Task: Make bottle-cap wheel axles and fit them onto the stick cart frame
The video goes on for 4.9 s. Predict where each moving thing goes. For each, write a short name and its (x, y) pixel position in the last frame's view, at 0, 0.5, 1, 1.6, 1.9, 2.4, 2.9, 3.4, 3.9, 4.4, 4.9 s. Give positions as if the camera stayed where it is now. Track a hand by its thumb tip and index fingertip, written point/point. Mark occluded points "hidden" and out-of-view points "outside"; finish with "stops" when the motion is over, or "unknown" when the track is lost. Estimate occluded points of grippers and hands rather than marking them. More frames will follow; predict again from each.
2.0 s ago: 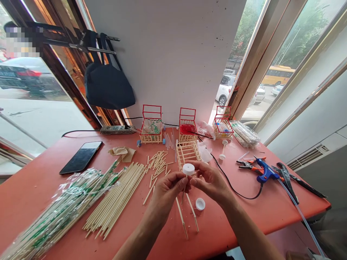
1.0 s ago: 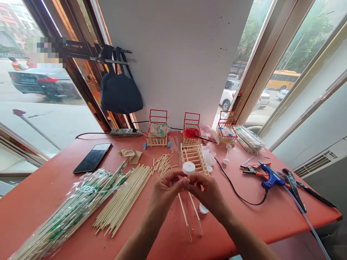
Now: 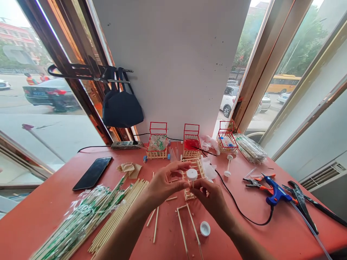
white bottle cap on a wooden stick axle: (192, 176) (191, 178) (191, 180) (192, 181) (192, 181) (201, 175) (200, 175) (195, 177) (191, 181) (191, 181) (193, 179)
left hand: (192, 182)/(193, 164) (193, 182)/(195, 172) (193, 184)/(195, 172) (195, 188)/(196, 172) (196, 188)/(196, 169) (165, 170)/(159, 188) (182, 181)/(185, 178) (192, 178)/(191, 166) (192, 183)/(191, 172) (192, 183)/(191, 174) (196, 181)/(192, 171)
right hand: (192, 188)/(193, 194) (192, 190)/(195, 197) (191, 190)/(194, 198) (191, 191)/(194, 198) (192, 190)/(194, 198) (198, 187)/(195, 191) (196, 188)/(190, 190) (194, 192)/(188, 194) (191, 195)/(185, 198) (191, 194)/(185, 199) (193, 191)/(190, 194)

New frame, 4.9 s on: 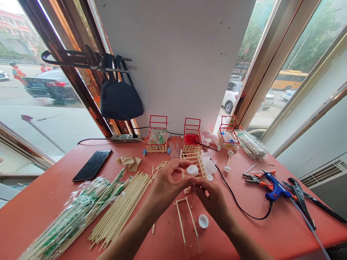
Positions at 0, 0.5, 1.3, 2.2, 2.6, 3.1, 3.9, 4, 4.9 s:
left hand: (195, 174)/(192, 165) (195, 173)/(194, 167) (188, 176)/(192, 169) (192, 177)/(189, 166) (191, 176)/(189, 168) (192, 178)/(187, 166) (189, 177)/(187, 167) (189, 177)/(190, 171) (189, 178)/(191, 173)

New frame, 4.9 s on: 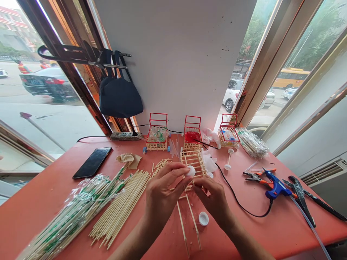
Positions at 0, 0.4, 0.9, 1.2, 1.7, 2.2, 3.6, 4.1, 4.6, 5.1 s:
white bottle cap on a wooden stick axle: (191, 173) (189, 173) (189, 173) (191, 170) (191, 171) (189, 172) (192, 183) (192, 189) (192, 189) (194, 192)
left hand: (189, 176)/(192, 170) (192, 175)/(188, 166) (191, 176)/(188, 167) (187, 171)/(186, 159) (186, 175)/(191, 168) (187, 175)/(189, 166) (179, 182)/(191, 171) (191, 191)/(193, 177) (194, 194)/(193, 187) (196, 199)/(197, 189)
right hand: (194, 185)/(191, 188) (194, 184)/(191, 186) (194, 185)/(191, 187) (194, 184)/(191, 185) (193, 186)/(191, 187) (193, 186)/(190, 188) (196, 192)/(196, 196) (201, 179)/(200, 191) (205, 175)/(198, 172) (199, 189)/(196, 189)

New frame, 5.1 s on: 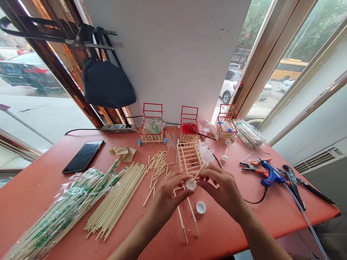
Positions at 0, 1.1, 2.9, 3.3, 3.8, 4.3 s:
white bottle cap on a wooden stick axle: (192, 183) (190, 180) (190, 180) (185, 174) (178, 169) (179, 170)
blue hot glue gun: (272, 176) (272, 176) (274, 174) (262, 160) (222, 161) (209, 173)
left hand: (194, 189)/(195, 179) (194, 186)/(192, 178) (194, 186)/(190, 178) (188, 180)/(185, 174) (181, 172)/(177, 170) (182, 174)/(179, 170)
right hand: (197, 180)/(194, 180) (205, 173)/(200, 175) (270, 175)/(268, 176) (256, 171)/(252, 171) (218, 172)/(210, 171) (217, 181)/(208, 190)

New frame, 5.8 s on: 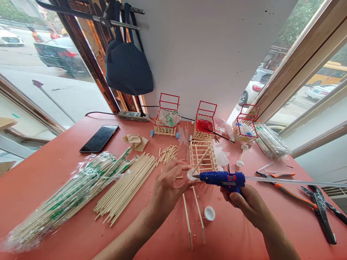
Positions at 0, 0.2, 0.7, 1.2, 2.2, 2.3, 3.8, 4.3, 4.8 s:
white bottle cap on a wooden stick axle: (194, 173) (193, 173) (195, 174) (196, 175) (193, 175) (194, 175) (198, 174) (199, 176) (200, 178)
blue hot glue gun: (224, 181) (225, 180) (225, 179) (227, 180) (223, 193) (223, 193) (281, 172) (307, 190) hidden
left hand: (196, 178)/(192, 172) (197, 179)/(192, 171) (197, 180)/(194, 172) (199, 182)/(195, 173) (195, 179)/(189, 176) (195, 179)/(189, 176) (196, 180)/(199, 171) (196, 182)/(200, 173) (197, 184)/(200, 174)
right hand: (228, 190)/(225, 199) (228, 190)/(224, 197) (228, 188)/(224, 195) (229, 189)/(229, 197) (223, 206)/(225, 205) (223, 206)/(226, 206) (291, 182)/(268, 180) (306, 188)/(295, 190) unknown

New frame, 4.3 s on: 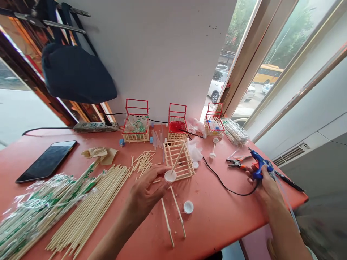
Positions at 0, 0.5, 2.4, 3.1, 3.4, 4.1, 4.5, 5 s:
white bottle cap on a wooden stick axle: (171, 173) (173, 175) (173, 176) (174, 175) (174, 175) (168, 172) (149, 160) (131, 155)
blue hot glue gun: (261, 164) hidden (248, 172) (248, 172) (248, 172) (248, 172) (248, 172) hidden
short clear plastic straw piece: (232, 155) (232, 155) hidden hidden (218, 144) (218, 138) (208, 105) (149, 124)
left hand: (168, 180)/(172, 170) (169, 181)/(172, 172) (170, 182)/(173, 172) (169, 181)/(172, 172) (169, 181)/(172, 172) (165, 177)/(168, 169) (146, 169)/(147, 158) (128, 163)/(128, 152)

